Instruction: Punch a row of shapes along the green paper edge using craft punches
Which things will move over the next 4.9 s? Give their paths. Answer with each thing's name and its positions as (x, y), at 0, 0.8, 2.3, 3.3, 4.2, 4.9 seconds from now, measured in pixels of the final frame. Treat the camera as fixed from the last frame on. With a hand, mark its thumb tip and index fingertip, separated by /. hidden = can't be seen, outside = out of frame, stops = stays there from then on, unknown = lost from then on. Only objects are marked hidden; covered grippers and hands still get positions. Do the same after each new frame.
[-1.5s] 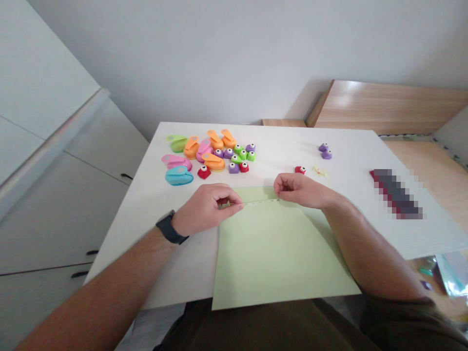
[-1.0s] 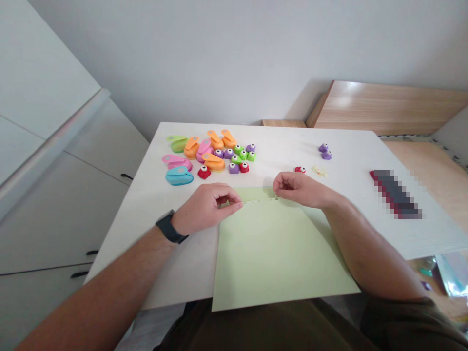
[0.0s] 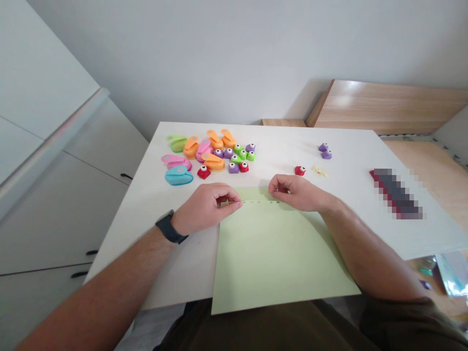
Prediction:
small red craft punch: (300, 171) (300, 171) (307, 163) hidden (329, 161) (329, 161)
small red craft punch: (244, 167) (244, 167) (244, 167) (244, 167) (247, 169) (276, 178)
left hand: (241, 204)/(238, 205) (238, 200)/(235, 201) (235, 197)/(232, 198) stops
right hand: (275, 195)/(273, 195) (324, 162)/(324, 159) (310, 165)/(311, 162) (304, 156)/(307, 150) (249, 173)/(248, 167) (278, 187)/(274, 174)

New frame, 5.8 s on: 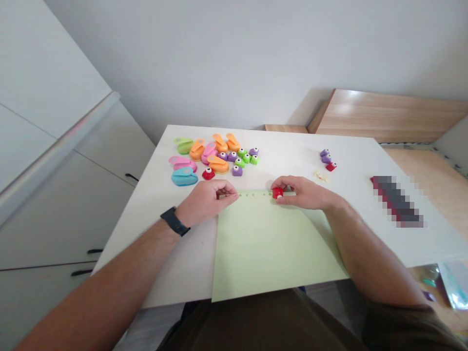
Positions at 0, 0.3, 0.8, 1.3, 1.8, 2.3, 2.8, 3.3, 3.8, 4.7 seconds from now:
left hand: (238, 197)/(235, 198) (238, 197)/(235, 197) (238, 197)/(235, 198) (238, 196)/(235, 197) (238, 197)/(235, 197) (238, 197)/(235, 197) (239, 198)/(235, 197) (239, 197)/(235, 198) (238, 198)/(235, 198) (283, 214)/(276, 191)

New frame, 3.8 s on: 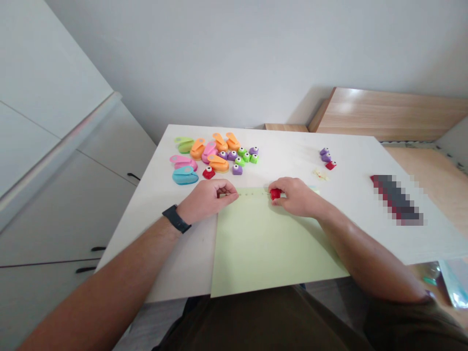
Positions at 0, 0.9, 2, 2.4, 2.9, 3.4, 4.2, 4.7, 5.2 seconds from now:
left hand: (238, 196)/(235, 197) (283, 212)/(276, 189) (279, 207)/(275, 195) (282, 209)/(279, 193) (268, 199)/(267, 190) (266, 196)/(265, 196) stops
right hand: (275, 202)/(273, 198) (280, 201)/(275, 198) (279, 201)/(274, 197) (280, 201)/(274, 197) (278, 195)/(271, 189) (276, 193)/(269, 192) (273, 192)/(266, 190) (273, 195)/(266, 186) (273, 193)/(265, 186)

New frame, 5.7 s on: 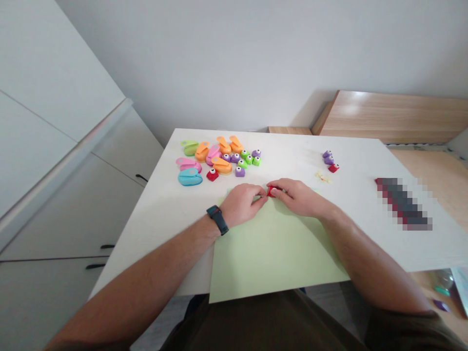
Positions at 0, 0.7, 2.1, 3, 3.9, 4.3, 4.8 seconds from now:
small red craft punch: (271, 192) (270, 191) (284, 183) (286, 191) (287, 192) (289, 189) (323, 174)
right hand: (273, 191)/(266, 190) (274, 195)/(265, 187) (287, 181)/(275, 180) (278, 194)/(276, 197) (279, 194)/(279, 198) (280, 192)/(280, 196) (314, 175)/(314, 177)

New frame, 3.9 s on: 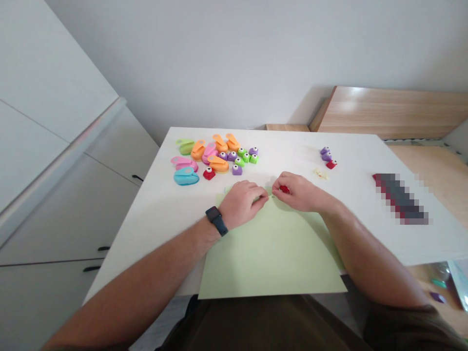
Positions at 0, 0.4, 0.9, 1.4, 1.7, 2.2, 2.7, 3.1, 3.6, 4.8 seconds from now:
small red craft punch: (284, 189) (287, 186) (321, 171) (310, 169) (302, 167) (280, 176) (305, 162) (328, 160) (319, 160) (320, 160)
small green craft punch: (253, 159) (253, 159) (253, 159) (253, 159) (253, 159) (253, 159) (253, 159) (253, 159) (253, 159) (270, 165)
left hand: (268, 199)/(266, 200) (266, 198)/(265, 200) (266, 198)/(265, 199) (264, 195)/(264, 196) (261, 194)/(262, 192) (260, 194)/(260, 192) stops
right hand: (277, 191)/(277, 195) (278, 189)/(278, 193) (312, 172)/(313, 174) (315, 166)/(308, 161) (296, 171)/(294, 158) (280, 179)/(276, 169) (306, 164)/(302, 160) (330, 158)/(329, 151) (321, 157)/(318, 152) (273, 165)/(274, 163)

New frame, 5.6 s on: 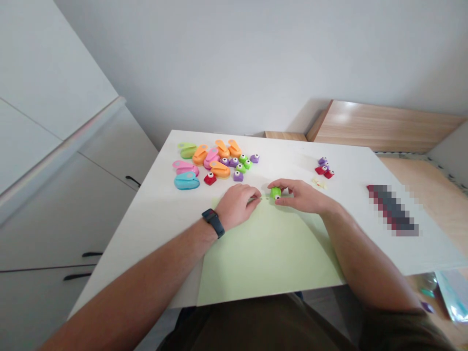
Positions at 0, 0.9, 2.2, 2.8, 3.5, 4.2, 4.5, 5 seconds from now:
right hand: (279, 202)/(269, 189) (278, 200)/(270, 187) (278, 204)/(269, 190) (275, 208)/(268, 196) (276, 209)/(270, 199) stops

